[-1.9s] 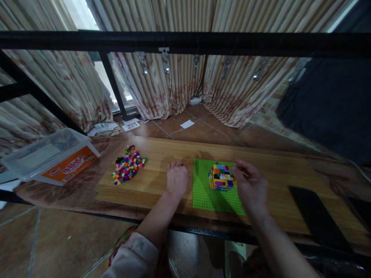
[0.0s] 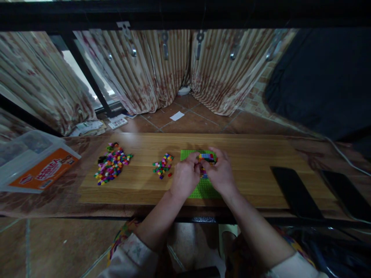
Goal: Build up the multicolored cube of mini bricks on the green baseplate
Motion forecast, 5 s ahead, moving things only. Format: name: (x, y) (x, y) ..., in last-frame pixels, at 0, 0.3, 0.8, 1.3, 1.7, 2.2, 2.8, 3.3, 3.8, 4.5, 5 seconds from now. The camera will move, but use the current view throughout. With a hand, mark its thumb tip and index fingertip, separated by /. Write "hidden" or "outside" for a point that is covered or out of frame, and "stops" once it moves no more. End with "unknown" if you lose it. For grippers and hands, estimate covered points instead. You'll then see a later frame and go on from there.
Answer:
left hand: (196, 165)/(201, 155) (196, 165)/(202, 156) (188, 163)/(191, 154) (153, 166)/(156, 163) (167, 166)/(173, 166) (175, 163)/(177, 165) (202, 167)/(205, 168) (201, 167)/(205, 162) (200, 168)/(203, 160) (199, 167)/(202, 155) (200, 167)/(201, 152)
right hand: (203, 159)/(207, 148) (203, 160)/(205, 149) (211, 153)/(213, 147) (220, 153)/(220, 150) (214, 154)/(215, 151) (223, 151)/(222, 148) (224, 152)/(222, 150) (223, 153)/(220, 150) (216, 156)/(214, 151) (207, 162)/(208, 150) (206, 163)/(207, 151)

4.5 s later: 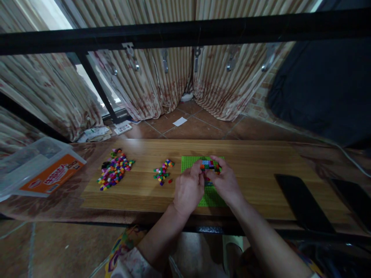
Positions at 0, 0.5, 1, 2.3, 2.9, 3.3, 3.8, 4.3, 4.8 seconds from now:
left hand: (200, 174)/(202, 162) (200, 174)/(201, 159) (182, 166)/(181, 153) (163, 167)/(166, 167) (166, 160)/(168, 163) (197, 173)/(200, 177) (204, 172)/(201, 174) (207, 169)/(200, 172) (200, 165)/(199, 173)

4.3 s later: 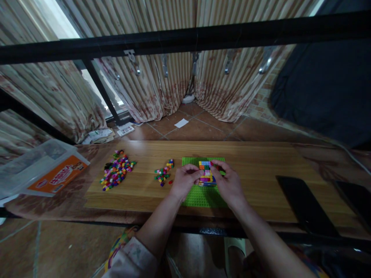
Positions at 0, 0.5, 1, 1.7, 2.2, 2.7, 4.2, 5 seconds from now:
small pink brick: hidden hidden hidden hidden hidden (182, 167) (183, 180) (173, 188)
left hand: (207, 170)/(200, 173) (200, 166)/(199, 174) (205, 171)/(200, 174) (161, 166)/(166, 170) (176, 168)/(176, 162) (183, 169)/(185, 161) (182, 179)/(183, 181) (177, 181)/(175, 185)
right hand: (212, 167)/(210, 162) (215, 166)/(213, 163) (214, 168)/(214, 161) (224, 166)/(222, 161) (219, 166)/(219, 163) (219, 166)/(218, 162) (186, 178)/(187, 178) (172, 182)/(175, 190)

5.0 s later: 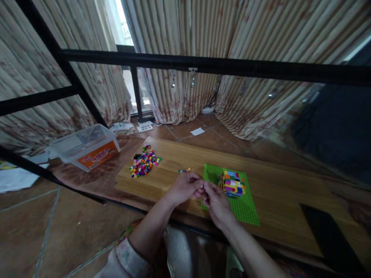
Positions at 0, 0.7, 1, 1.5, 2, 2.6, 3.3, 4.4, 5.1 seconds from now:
small pink brick: (202, 188) hidden hidden hidden hidden hidden hidden hidden (196, 164)
left hand: (205, 182)/(202, 185) (203, 179)/(203, 183) (201, 179)/(202, 185) (203, 181)/(206, 184) (203, 179)/(206, 182) (202, 177)/(204, 181) (174, 179)/(177, 182) (181, 184)/(182, 180) (204, 179)/(209, 177)
right hand: (204, 181)/(202, 189) (209, 179)/(206, 184) (208, 178)/(204, 186) (207, 180)/(205, 187) (209, 179)/(208, 185) (205, 179)/(205, 185) (197, 179)/(196, 178) (188, 180)/(182, 180) (236, 182)/(234, 183)

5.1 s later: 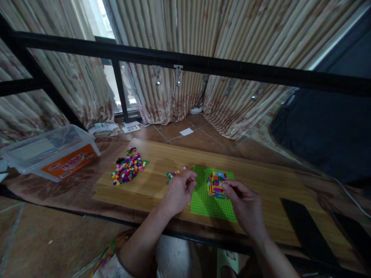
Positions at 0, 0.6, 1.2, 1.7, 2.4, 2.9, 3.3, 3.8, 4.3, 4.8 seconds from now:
left hand: (193, 182)/(197, 180) (210, 187)/(214, 189) (210, 187)/(213, 189) (209, 187)/(213, 190) (210, 186)/(213, 190) (210, 187)/(213, 190) (200, 186)/(203, 186) (183, 175)/(185, 174) (194, 173)/(197, 175) (221, 186)/(225, 187)
right hand: (223, 184)/(221, 184) (242, 187)/(240, 188) (233, 187)/(231, 188) (236, 186)/(234, 188) (234, 187)/(232, 191) (234, 187)/(232, 189) (233, 190)/(232, 190) (208, 202)/(202, 203) (189, 193)/(184, 195) (231, 189)/(226, 185)

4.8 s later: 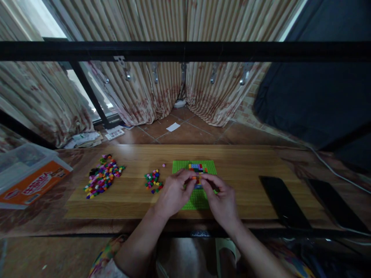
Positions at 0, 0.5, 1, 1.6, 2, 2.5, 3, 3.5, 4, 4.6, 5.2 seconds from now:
small yellow brick: hidden (169, 189) (169, 189) (169, 189) (169, 189) (169, 189) (169, 189) (169, 189) (169, 189) (171, 186) (172, 182)
small red brick: (194, 178) (207, 178) (212, 189) (214, 183) (215, 180) (209, 179) hidden hidden hidden hidden hidden
left hand: (194, 180)/(199, 180) (206, 184)/(211, 174) (203, 187)/(204, 185) (200, 186)/(201, 185) (201, 189)/(204, 185) (203, 191)/(207, 182) (205, 193)/(208, 183) (202, 190)/(205, 185) (164, 182)/(168, 185) (168, 191)/(172, 191) (170, 185)/(174, 186)
right hand: (203, 182)/(199, 178) (208, 180)/(206, 181) (211, 176)/(213, 177) (214, 195)/(210, 195) (216, 179)/(214, 180) (208, 180)/(208, 179) (207, 178)/(211, 177) (206, 178)/(210, 178) (218, 170)/(218, 175) (206, 177)/(209, 179) (216, 169)/(214, 176)

